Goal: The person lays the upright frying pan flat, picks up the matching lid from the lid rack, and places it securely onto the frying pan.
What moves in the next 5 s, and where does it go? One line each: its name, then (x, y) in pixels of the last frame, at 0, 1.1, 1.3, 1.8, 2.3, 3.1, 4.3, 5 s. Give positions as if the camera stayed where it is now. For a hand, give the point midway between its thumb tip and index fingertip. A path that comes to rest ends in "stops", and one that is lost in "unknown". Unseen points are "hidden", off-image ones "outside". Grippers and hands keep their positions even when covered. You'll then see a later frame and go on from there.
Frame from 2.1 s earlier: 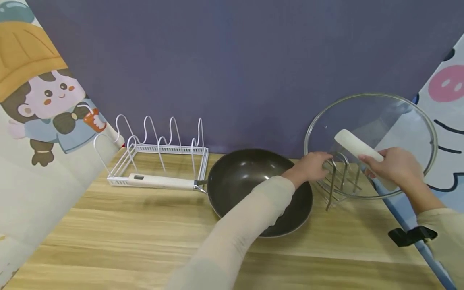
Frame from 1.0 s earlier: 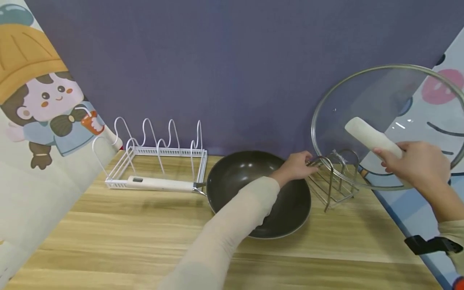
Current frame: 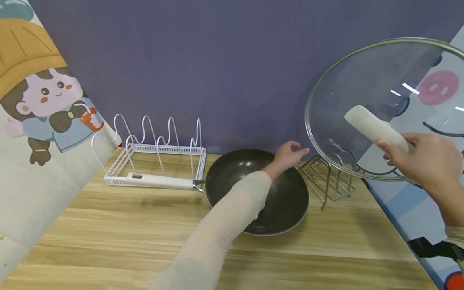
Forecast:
glass lid with white handle: (392, 110) (367, 127) (364, 126) (356, 132) (347, 131) (342, 128) (333, 127) (325, 122)
left hand: (307, 147) (295, 147) (293, 146) (290, 151) (285, 153) (278, 149) (271, 148) (265, 148)
right hand: (396, 141) (373, 149) (371, 148) (364, 153) (356, 153) (352, 148) (344, 151) (338, 148)

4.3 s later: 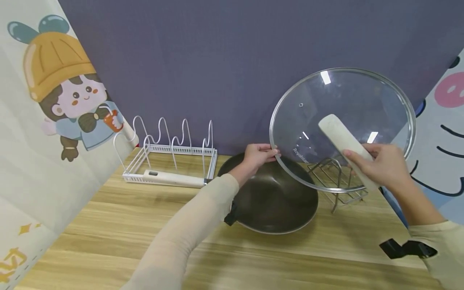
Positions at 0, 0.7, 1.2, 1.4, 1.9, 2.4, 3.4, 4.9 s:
glass lid with white handle: (342, 130) (334, 124) (326, 124) (323, 125) (320, 124) (317, 123) (310, 129) (287, 127)
left hand: (280, 149) (274, 150) (270, 150) (268, 150) (266, 152) (265, 153) (258, 157) (241, 159)
right hand: (354, 154) (347, 151) (343, 150) (341, 151) (338, 152) (335, 158) (332, 154) (309, 154)

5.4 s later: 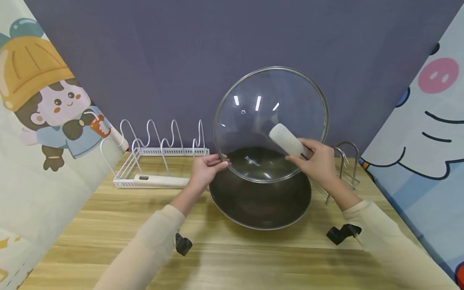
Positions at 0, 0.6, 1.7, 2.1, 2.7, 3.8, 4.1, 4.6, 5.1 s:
glass lid with white handle: (271, 125) (271, 125) (268, 140) (269, 141) (269, 146) (272, 153) (270, 157) (268, 161) (267, 168)
left hand: (229, 160) (227, 161) (227, 172) (227, 174) (219, 180) (187, 182) (185, 183) stops
right hand: (295, 150) (295, 151) (295, 157) (295, 157) (295, 157) (297, 160) (295, 161) (294, 161) (291, 164)

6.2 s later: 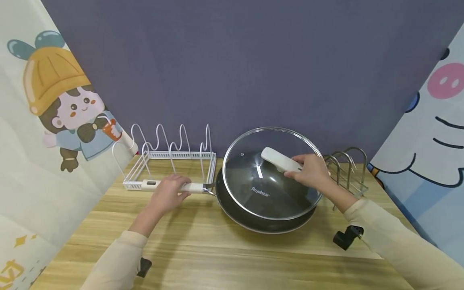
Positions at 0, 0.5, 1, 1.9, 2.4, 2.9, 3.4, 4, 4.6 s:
glass lid with white handle: (275, 173) (275, 173) (272, 177) (271, 184) (270, 187) (269, 190) stops
right hand: (292, 167) (290, 167) (288, 168) (288, 174) (287, 177) (285, 180) (283, 182) (283, 182) (290, 184)

